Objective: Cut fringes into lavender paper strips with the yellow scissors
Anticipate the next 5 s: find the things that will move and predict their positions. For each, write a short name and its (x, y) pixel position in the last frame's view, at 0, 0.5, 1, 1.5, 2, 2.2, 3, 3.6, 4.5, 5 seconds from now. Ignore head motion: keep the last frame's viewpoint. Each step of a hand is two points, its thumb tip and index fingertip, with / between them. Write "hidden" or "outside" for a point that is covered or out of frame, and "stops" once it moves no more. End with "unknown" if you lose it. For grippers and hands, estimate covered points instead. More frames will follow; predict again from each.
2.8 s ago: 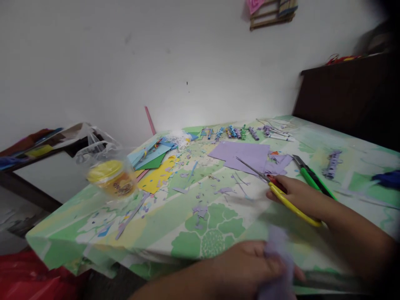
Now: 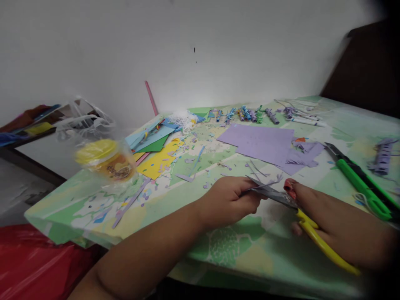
lavender paper strip: (258, 188) (257, 189) (258, 188) (252, 181) (261, 189) (264, 190) (259, 191) (253, 180) (262, 189) (256, 190)
left hand: (256, 198)/(256, 214) (256, 204)/(262, 209) (262, 200)/(263, 208) (258, 189)/(257, 203) (256, 197)/(260, 214) (256, 199)/(263, 214) (258, 206)/(266, 210) (261, 192)/(257, 201) (254, 204)/(262, 212) (258, 203)/(260, 211)

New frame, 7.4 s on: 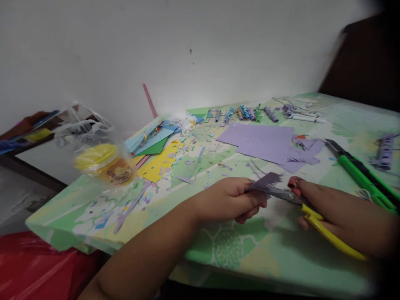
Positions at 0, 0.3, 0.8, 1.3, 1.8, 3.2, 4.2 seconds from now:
yellow-handled scissors: (303, 204) (303, 204) (300, 204) (304, 212) (304, 216) (301, 214) (301, 209)
lavender paper strip: (259, 185) (256, 181) (254, 180) (264, 189) (268, 191) (264, 192) (258, 183)
left hand: (266, 196)/(261, 210) (265, 192)/(260, 202) (258, 192)/(256, 205) (262, 198)/(260, 215) (261, 204)/(264, 215) (258, 204)/(256, 216) (255, 198)/(257, 212)

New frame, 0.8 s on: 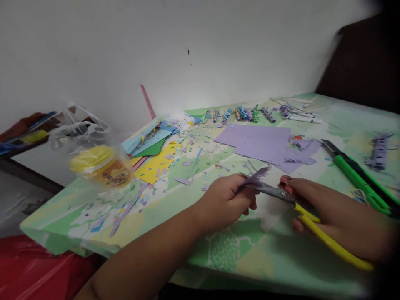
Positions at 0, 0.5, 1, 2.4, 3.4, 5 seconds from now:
yellow-handled scissors: (296, 205) (299, 213) (299, 216) (297, 215) (296, 210) hidden
lavender paper strip: (249, 181) (259, 190) (263, 193) (259, 194) (253, 184) (261, 196)
left hand: (253, 193)/(251, 206) (257, 199)/(255, 216) (256, 205)/(259, 216) (253, 205)/(251, 217) (251, 199)/(252, 213) (252, 209)/(253, 220)
right hand: (285, 216)/(279, 195) (288, 225)/(274, 192) (291, 229)/(275, 197) (283, 223)/(281, 204) (288, 224)/(278, 193) unknown

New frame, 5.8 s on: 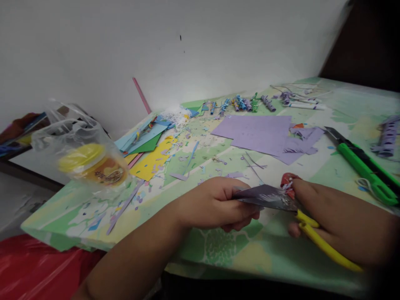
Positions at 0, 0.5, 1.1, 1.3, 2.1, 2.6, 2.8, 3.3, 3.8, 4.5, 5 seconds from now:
yellow-handled scissors: (298, 212) (298, 203) (297, 205) (297, 206) (298, 209) (299, 206) (298, 206) hidden hidden (297, 207) (299, 211)
lavender paper strip: (253, 193) (247, 180) (256, 184) (257, 185) (256, 188) (249, 184) (248, 181) (259, 188) (260, 191) (251, 184) (260, 190)
left hand: (260, 211)/(246, 223) (252, 191)/(250, 207) (250, 196)/(254, 212) (250, 198)/(253, 216) (252, 208)/(248, 218) (255, 202)/(250, 217) (253, 196)/(252, 213) (251, 200)/(254, 216) (253, 201)/(251, 221) (251, 196)/(249, 216) (252, 200)/(253, 218)
right hand: (280, 220)/(283, 204) (284, 217)/(279, 191) (283, 220)/(278, 194) unknown

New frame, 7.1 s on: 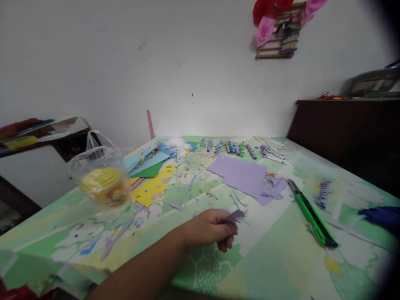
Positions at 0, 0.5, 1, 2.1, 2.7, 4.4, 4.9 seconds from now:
yellow-handled scissors: hidden hidden (306, 247) (252, 228) (254, 233) (252, 224) (253, 227)
lavender paper strip: (234, 217) (232, 216) (222, 207) (224, 210) (229, 212) (224, 207) (225, 211)
left hand: (238, 231)/(232, 236) (239, 229)/(232, 233) (231, 206)/(229, 211) (224, 216)/(224, 228) (223, 222)/(226, 231) (230, 215)/(230, 223) (231, 214)/(229, 228)

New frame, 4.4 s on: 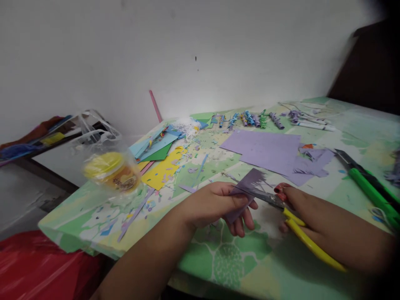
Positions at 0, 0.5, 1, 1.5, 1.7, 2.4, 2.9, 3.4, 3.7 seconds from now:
yellow-handled scissors: (285, 210) (287, 214) (287, 212) (290, 218) (292, 221) (294, 226) stops
lavender paper strip: (245, 192) (248, 198) (238, 175) (248, 192) (252, 196) (256, 203) stops
left hand: (256, 202)/(254, 212) (257, 203)/(254, 219) (247, 187)/(242, 201) (251, 206)/(244, 222) (250, 209)/(246, 227) (244, 218)/(247, 233) (250, 215)/(247, 233) (248, 221)/(247, 230) (253, 221)/(246, 232)
right hand: (274, 219)/(272, 201) (275, 222)/(272, 206) (277, 226)/(271, 203) (278, 236)/(267, 200) (280, 237)/(269, 206) (281, 245)/(267, 203) (279, 240)/(268, 208) (279, 237)/(275, 216) (277, 235)/(275, 217)

